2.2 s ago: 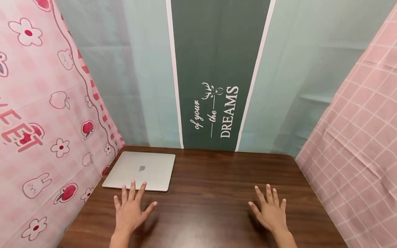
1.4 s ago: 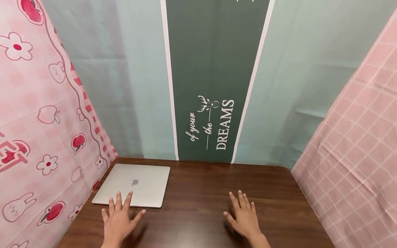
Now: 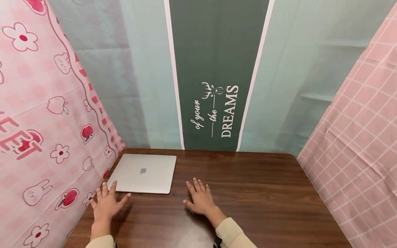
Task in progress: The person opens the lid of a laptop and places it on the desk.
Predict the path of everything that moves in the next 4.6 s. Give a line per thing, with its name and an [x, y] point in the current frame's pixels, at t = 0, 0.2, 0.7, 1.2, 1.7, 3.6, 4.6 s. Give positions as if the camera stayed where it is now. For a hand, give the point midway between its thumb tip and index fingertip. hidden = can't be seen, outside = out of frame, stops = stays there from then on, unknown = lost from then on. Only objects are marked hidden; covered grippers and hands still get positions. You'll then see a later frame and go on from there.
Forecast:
silver laptop: [142, 172] [142, 172] [142, 172] [142, 172] [143, 173] [146, 174] [152, 177]
right hand: [189, 193] [187, 193] [177, 193] [173, 187] [170, 190] [173, 191] [182, 194]

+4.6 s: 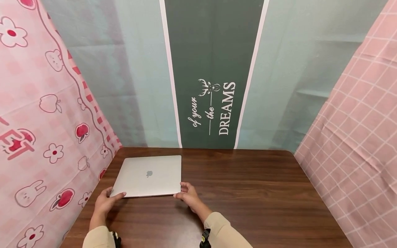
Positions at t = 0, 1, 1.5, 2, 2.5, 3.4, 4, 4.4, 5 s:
silver laptop: [149, 176] [150, 177] [154, 178] [159, 179] [164, 181] [175, 185] [183, 187] [190, 189] [198, 190]
right hand: [180, 193] [182, 189] [187, 193] [192, 195] [198, 197] [211, 203] [220, 207] [228, 209] [237, 212]

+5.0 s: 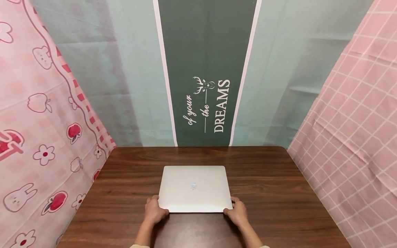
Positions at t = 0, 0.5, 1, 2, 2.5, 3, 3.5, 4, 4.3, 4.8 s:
silver laptop: [195, 188] [201, 188] [204, 188] stops
left hand: [164, 208] [171, 208] [175, 207] stops
right hand: [234, 208] [239, 209] [242, 209] [246, 212] [244, 211] [221, 209] [212, 208] [207, 207] [205, 208] [203, 207]

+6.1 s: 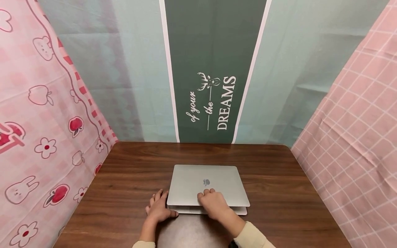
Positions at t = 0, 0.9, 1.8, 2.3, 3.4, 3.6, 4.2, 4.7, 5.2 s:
silver laptop: [207, 187] [207, 188] [208, 188] [208, 188] [208, 184] [208, 182] [208, 179] [208, 177] [207, 176]
right hand: [211, 205] [210, 196] [212, 192] [214, 183] [212, 156] [212, 152] [212, 145] [211, 139] [210, 136]

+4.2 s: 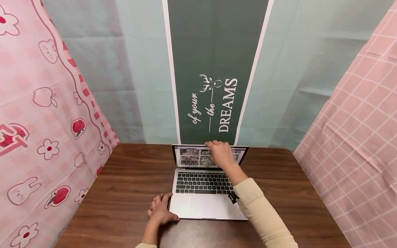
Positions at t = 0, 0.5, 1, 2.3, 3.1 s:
right hand: [213, 147] [213, 141] [212, 138] [211, 132] [210, 132]

